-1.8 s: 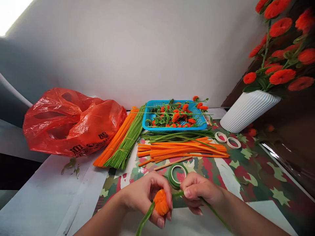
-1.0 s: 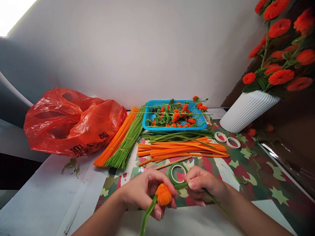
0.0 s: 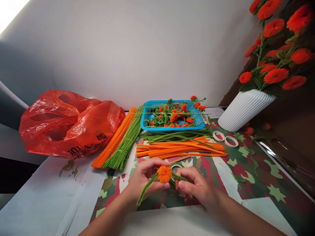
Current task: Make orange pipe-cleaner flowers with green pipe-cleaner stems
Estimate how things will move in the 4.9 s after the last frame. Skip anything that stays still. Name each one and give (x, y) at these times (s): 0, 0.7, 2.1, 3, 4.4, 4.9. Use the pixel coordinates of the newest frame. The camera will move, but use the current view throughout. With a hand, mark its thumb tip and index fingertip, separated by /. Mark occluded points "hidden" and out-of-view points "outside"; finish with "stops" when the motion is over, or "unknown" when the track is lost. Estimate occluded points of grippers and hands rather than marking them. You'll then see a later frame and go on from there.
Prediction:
orange pipe-cleaner flower with green stem: (164, 174) (173, 169) (177, 184) (173, 182) (172, 183) (175, 174)
left hand: (171, 186)/(169, 167) (165, 164)/(162, 168) (170, 181)/(168, 188) (175, 181)/(177, 188) (179, 186)/(173, 187) (176, 175)/(176, 176)
right hand: (177, 184)/(184, 191) (177, 170)/(180, 183) (187, 185)/(193, 195) (175, 183)/(184, 192) (176, 183)/(187, 190) (173, 181)/(171, 168)

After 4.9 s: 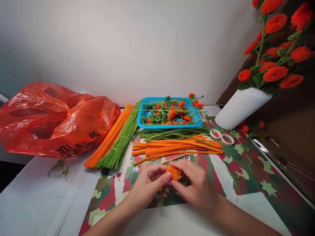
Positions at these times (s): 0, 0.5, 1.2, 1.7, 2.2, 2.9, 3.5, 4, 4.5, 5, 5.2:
orange pipe-cleaner flower with green stem: (173, 172) (173, 172) (173, 170) (174, 177) (175, 182) (170, 181) (170, 174) (170, 173) (172, 173) (174, 177) (175, 175)
left hand: (174, 173)/(174, 175) (172, 173)/(173, 178) (167, 172)/(171, 195) (168, 179)/(164, 192) (164, 191)/(155, 195) (168, 177)/(170, 185) (174, 179)/(170, 185) (170, 176)/(168, 185) (170, 176)/(169, 183) (172, 176)/(166, 181) (172, 176)/(169, 178)
right hand: (171, 180)/(169, 167) (174, 176)/(167, 166) (179, 163)/(184, 176) (178, 166)/(186, 177) (182, 170)/(190, 179) (178, 170)/(181, 181) (174, 172)/(175, 176) (173, 172)/(174, 175) (176, 168)/(175, 174) (174, 172)/(163, 175) (175, 167)/(164, 169)

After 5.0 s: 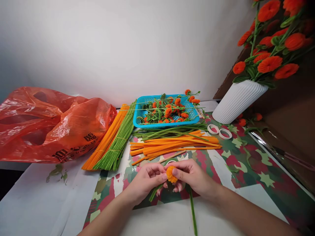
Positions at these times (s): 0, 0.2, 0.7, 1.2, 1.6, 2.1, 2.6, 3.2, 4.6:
left hand: (169, 174)/(165, 179) (170, 173)/(167, 176) (170, 175)/(171, 172) (170, 172)/(167, 177) (171, 172)/(167, 176) (170, 171)/(166, 176) (171, 171)/(167, 175) stops
right hand: (170, 171)/(161, 174) (172, 165)/(161, 167) (170, 169)/(168, 172) (169, 174)/(168, 169) (170, 171)/(171, 171) (171, 167)/(169, 168) (170, 168)/(173, 165) (176, 159)/(171, 176) (168, 172)/(168, 172)

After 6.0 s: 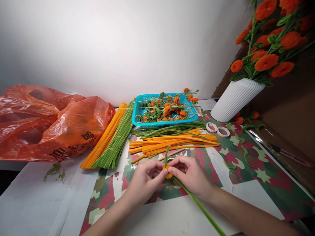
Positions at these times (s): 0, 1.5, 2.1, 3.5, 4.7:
orange pipe-cleaner flower with green stem: (168, 172) (164, 165) (166, 171) (167, 165) (167, 163)
left hand: (169, 171)/(169, 174) (160, 158)/(160, 164) (161, 160)/(163, 167) (164, 162)/(163, 162) (164, 162)/(161, 162)
right hand: (167, 168)/(167, 168) (169, 164)/(172, 164) (173, 166)/(176, 166) (173, 162)/(179, 160) (173, 164)/(182, 162)

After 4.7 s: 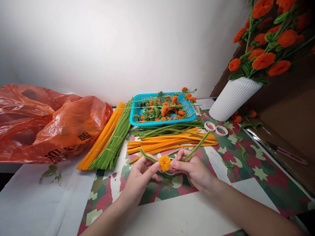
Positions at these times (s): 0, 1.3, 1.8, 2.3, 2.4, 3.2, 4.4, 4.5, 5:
orange pipe-cleaner flower with green stem: (165, 163) (164, 166) (164, 165) (164, 165) (164, 165) (164, 169) (169, 170) (168, 169) (169, 171)
left hand: (162, 162)/(159, 162) (163, 166)/(158, 159) (164, 165)/(162, 170) (166, 166)/(165, 170) (165, 167)/(165, 170) (164, 166)/(163, 171) (165, 166)/(163, 175) stops
right hand: (171, 163)/(180, 161) (170, 166)/(179, 162) (170, 165)/(179, 162) (170, 165)/(179, 162) (170, 166)/(179, 163) (171, 167)/(178, 162) (165, 177)/(167, 164) (165, 179)/(167, 160) (163, 185)/(164, 163)

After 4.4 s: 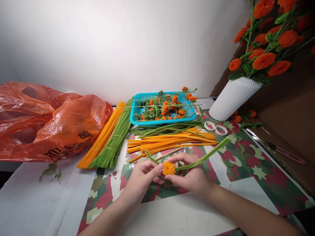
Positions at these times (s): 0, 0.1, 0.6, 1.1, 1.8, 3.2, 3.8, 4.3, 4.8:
orange pipe-cleaner flower with green stem: (169, 169) (168, 168) (170, 170) (172, 171) (165, 161) (170, 197) (169, 192) (167, 182) (164, 169)
left hand: (165, 164)/(163, 173) (165, 165)/(163, 173) (166, 164)/(164, 173) (167, 166)/(166, 175) (160, 159)/(160, 159) (167, 185)/(166, 197) (171, 181)/(169, 189) (167, 170)/(165, 179) (167, 169)/(171, 159)
right hand: (166, 175)/(167, 163) (165, 177)/(167, 159) (163, 183)/(165, 161) (165, 179)/(168, 166) (172, 159)/(173, 158) (178, 189)/(175, 175) (175, 185)/(174, 175) (174, 180)/(176, 173) (172, 174)/(171, 177)

